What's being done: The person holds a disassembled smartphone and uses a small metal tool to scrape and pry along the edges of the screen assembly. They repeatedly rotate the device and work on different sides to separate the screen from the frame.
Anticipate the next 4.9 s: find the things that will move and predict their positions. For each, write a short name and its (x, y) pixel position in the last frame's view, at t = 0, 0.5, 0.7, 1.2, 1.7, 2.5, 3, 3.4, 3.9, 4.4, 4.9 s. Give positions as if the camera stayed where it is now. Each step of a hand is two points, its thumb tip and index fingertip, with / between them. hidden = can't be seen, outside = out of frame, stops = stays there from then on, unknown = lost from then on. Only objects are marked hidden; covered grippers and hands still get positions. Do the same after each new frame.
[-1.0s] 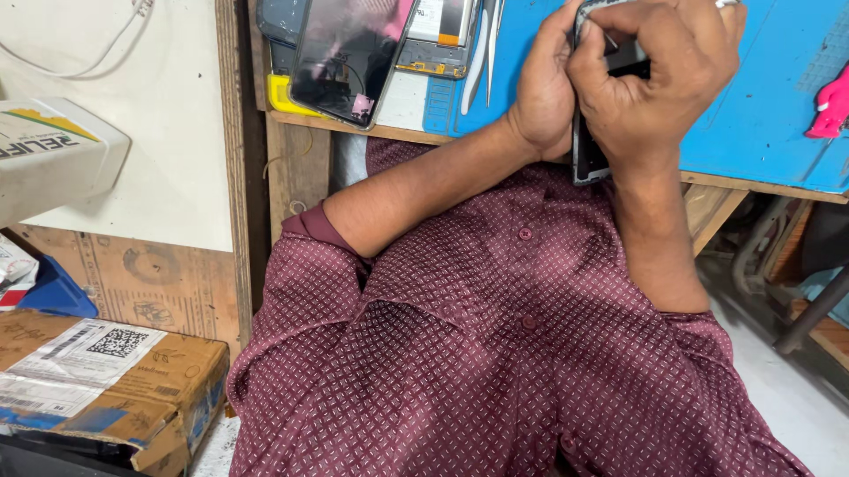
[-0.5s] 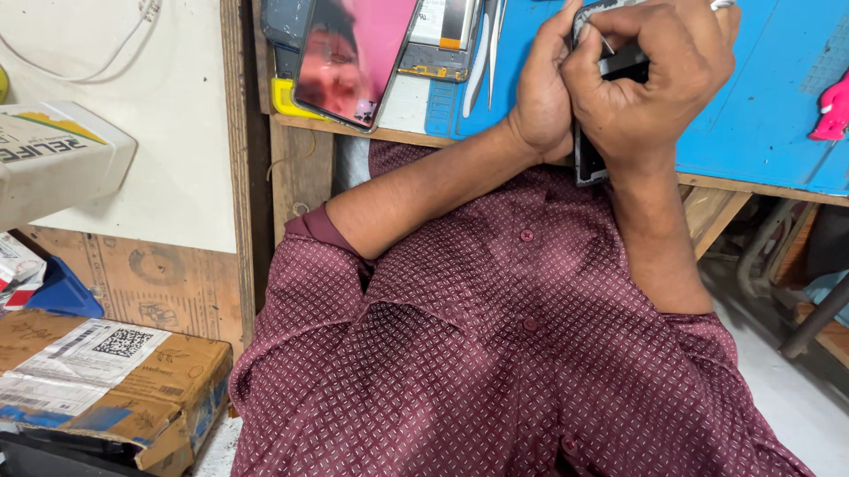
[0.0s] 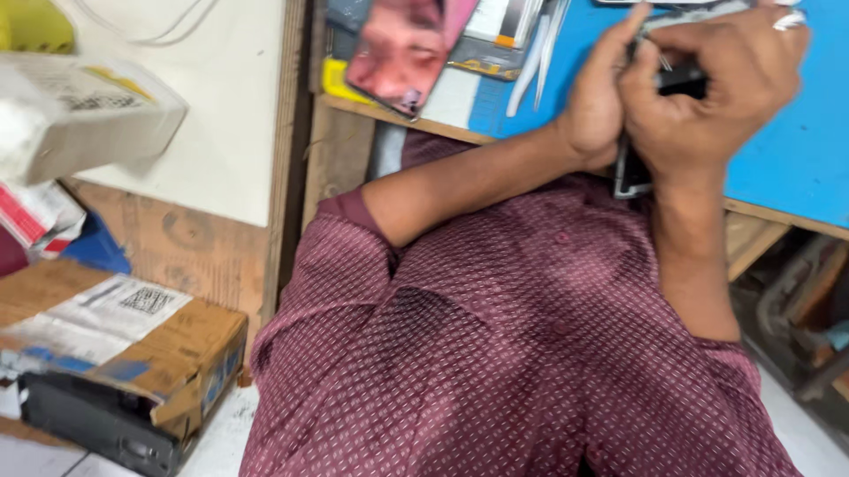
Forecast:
disassembled smartphone frame: (670, 93) (669, 88) (672, 86) (675, 102) (677, 98) (671, 102) (663, 102) (655, 101) (664, 103) (663, 98) (694, 81)
small metal pry tool: (719, 37) (722, 31) (728, 29) (767, 33) (735, 38) (748, 44) (756, 47) (707, 48) hidden hidden hidden
left hand: (629, 17)/(677, 53) (637, 15)/(667, 56) (638, 12)/(678, 47) (622, 24)/(671, 40) (627, 20)/(665, 50) (616, 18)/(700, 38) (607, 30)/(660, 47) (610, 33)/(663, 64) (607, 29)/(667, 52) outside/(715, 25) (598, 16)/outside
right hand: (650, 63)/(657, 51) (657, 56)/(669, 52) (660, 50)/(672, 47) (683, 37)/(699, 34) (658, 57)/(668, 52) (746, 19)/(763, 36) (678, 39)/(692, 48) (635, 56)/(648, 49) (669, 48)/(682, 46) (828, 59)/(828, 64) (830, 117)/(816, 118)

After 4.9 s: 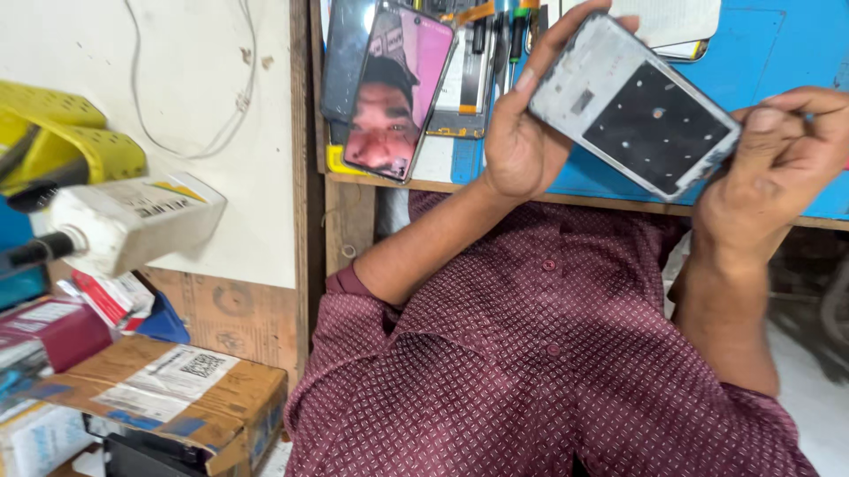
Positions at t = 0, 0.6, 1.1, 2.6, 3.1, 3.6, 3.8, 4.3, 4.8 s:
disassembled smartphone frame: (634, 106) (663, 136) (648, 147) (631, 98) (616, 103) (612, 106) (612, 104) (611, 123) (609, 141)
small metal pry tool: hidden hidden hidden (674, 126) (775, 117) (821, 104) (843, 100) (832, 96) hidden
left hand: (525, 72)/(589, 23) (549, 96)/(608, 66) (601, 112)/(669, 108) (564, 84)/(628, 69) (548, 80)/(630, 50) (545, 85)/(620, 48) (545, 83)/(625, 59) (560, 102)/(627, 66) (571, 111)/(642, 82)
right hand: (780, 116)/(772, 117) (796, 111)/(783, 105) (753, 85)/(757, 78) (644, 112)/(663, 110) (749, 97)/(768, 101) (799, 92)/(818, 76) (817, 86)/(832, 68) (804, 71)/(815, 63) (697, 46)/(730, 45)

